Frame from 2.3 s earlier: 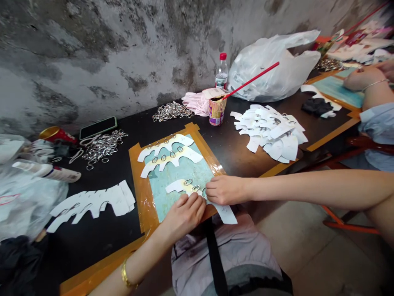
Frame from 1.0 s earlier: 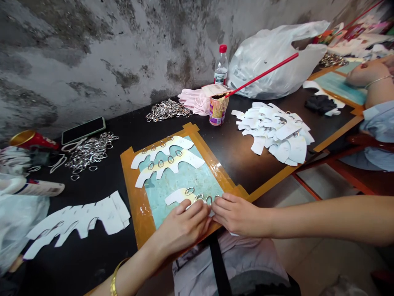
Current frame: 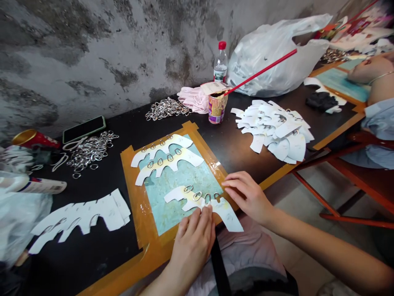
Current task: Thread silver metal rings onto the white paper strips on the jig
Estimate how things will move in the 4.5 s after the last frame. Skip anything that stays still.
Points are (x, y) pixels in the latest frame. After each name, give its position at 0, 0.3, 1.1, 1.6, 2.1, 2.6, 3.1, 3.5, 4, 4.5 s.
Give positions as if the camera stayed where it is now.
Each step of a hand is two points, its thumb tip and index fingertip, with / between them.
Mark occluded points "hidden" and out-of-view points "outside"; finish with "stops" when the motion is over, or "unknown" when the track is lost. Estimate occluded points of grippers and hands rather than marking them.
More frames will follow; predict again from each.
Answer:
white notched strip with metal rings: (205, 203) (209, 206) (206, 218) (197, 221) (196, 217) (204, 215) (199, 210) (203, 201) (201, 205) (202, 207)
left hand: (213, 224)/(214, 207) (203, 208)/(205, 196) (205, 218)/(205, 222) (202, 216)/(202, 217) (204, 214)/(204, 216) (205, 214)/(208, 215) (195, 209)/(195, 215) (193, 209)/(193, 215) (198, 218)/(196, 223) (201, 220)/(201, 224)
right hand: (227, 191)/(222, 189) (222, 210)/(217, 194) (207, 214)/(200, 190) (206, 217)/(201, 215) (207, 209)/(204, 210) (208, 206)/(215, 208) (206, 217)/(210, 190) (198, 212)/(203, 216) (199, 205)/(213, 215) (198, 220)/(211, 222)

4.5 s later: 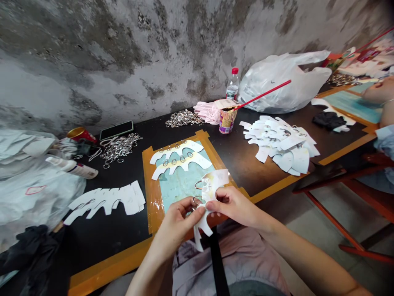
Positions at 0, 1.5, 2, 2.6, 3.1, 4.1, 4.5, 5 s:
white notched strip with metal rings: (208, 197) (212, 195) (214, 202) (218, 204) (213, 192) (210, 197) (207, 201) (205, 196)
left hand: (207, 207)/(206, 212) (206, 208)/(203, 203) (209, 213)/(217, 222) (212, 214)/(220, 221) (180, 188)/(194, 189) (204, 205)/(204, 212) (203, 209)/(199, 212) (197, 205)/(197, 212)
right hand: (204, 207)/(215, 213) (211, 208)/(211, 208) (213, 215)/(216, 224) (213, 223)/(231, 231) (220, 189)/(217, 202) (212, 198)/(202, 207) (213, 201)/(205, 202) (219, 203)/(216, 213)

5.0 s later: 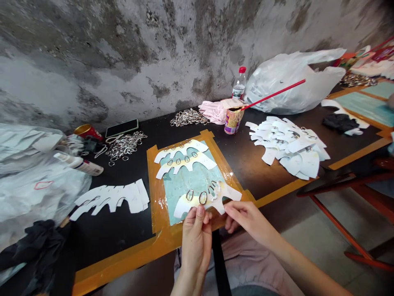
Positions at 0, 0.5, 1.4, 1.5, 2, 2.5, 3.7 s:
white notched strip with metal rings: (210, 198) (211, 206) (206, 202) (205, 204) (207, 200) stops
left hand: (202, 207)/(201, 214) (211, 213)/(209, 216) (200, 206)/(196, 207) (198, 207)/(193, 207) (205, 239)/(200, 227) outside/(235, 295) (124, 258)/(131, 269)
right hand: (225, 205)/(220, 215) (226, 209)/(220, 207) (260, 250)/(247, 244) (258, 241)/(251, 244) (228, 237)/(219, 234) outside (133, 265)/(148, 268)

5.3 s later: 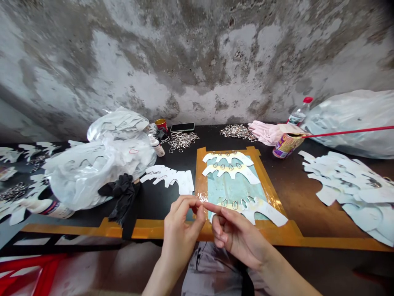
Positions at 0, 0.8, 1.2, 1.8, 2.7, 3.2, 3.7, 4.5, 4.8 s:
white notched strip with metal rings: (247, 207) (247, 207) (247, 207) (247, 207) (247, 207) (247, 207) (246, 207) (250, 207) (257, 218)
left hand: (201, 207)/(202, 211) (178, 229)/(176, 252) unknown
right hand: (223, 210)/(206, 205) (229, 198)/(214, 195) (235, 197)/(221, 193) (244, 203)/(232, 196) (240, 209)/(228, 203) unknown

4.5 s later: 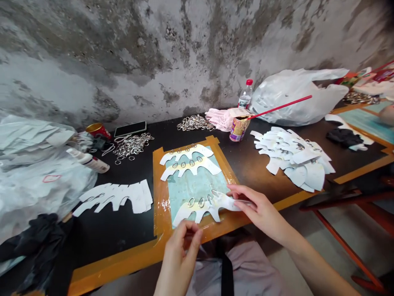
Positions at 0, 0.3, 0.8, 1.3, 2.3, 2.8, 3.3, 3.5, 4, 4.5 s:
white notched strip with metal rings: (209, 204) (210, 227) (234, 232) (209, 219) (210, 222) (207, 218) (208, 207) (209, 212) (202, 212) (194, 210)
left hand: (203, 231)/(202, 235) (208, 244)/(218, 247) (220, 234)/(218, 236) (207, 223)/(202, 223) (206, 224)/(207, 225) (209, 222)/(209, 220) (218, 233)/(225, 226) (208, 227)/(202, 219) (209, 212)/(207, 202) (206, 209)/(203, 200)
right hand: (235, 201)/(225, 188) (244, 217)/(234, 201) (272, 212)/(263, 198) (219, 202)/(209, 196) (211, 208)/(209, 209) (211, 214)/(207, 216) (209, 201)/(211, 207) (208, 203)/(210, 207) (208, 208)/(212, 210) (209, 208)/(213, 212)

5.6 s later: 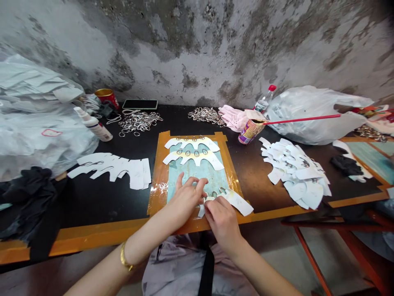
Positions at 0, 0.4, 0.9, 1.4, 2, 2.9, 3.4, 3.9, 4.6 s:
white notched strip with metal rings: (214, 198) (216, 199) (216, 198) (216, 199) (215, 200) (208, 203) (213, 198) (207, 201) (203, 200)
left hand: (200, 196)/(209, 187) (201, 200)/(203, 206) (199, 202)/(201, 206) (200, 200)/(200, 204) (195, 209)/(202, 201) (205, 214)/(204, 205) (206, 217)/(206, 203) (205, 217)/(206, 204) (204, 220)/(204, 207)
right hand: (208, 206)/(206, 214) (209, 209)/(205, 216) (205, 212)/(201, 214) (199, 225)/(197, 222) (199, 225)/(197, 222) (204, 197)/(207, 197) (221, 188)/(213, 186) (206, 199)/(210, 203) (210, 210)/(213, 213)

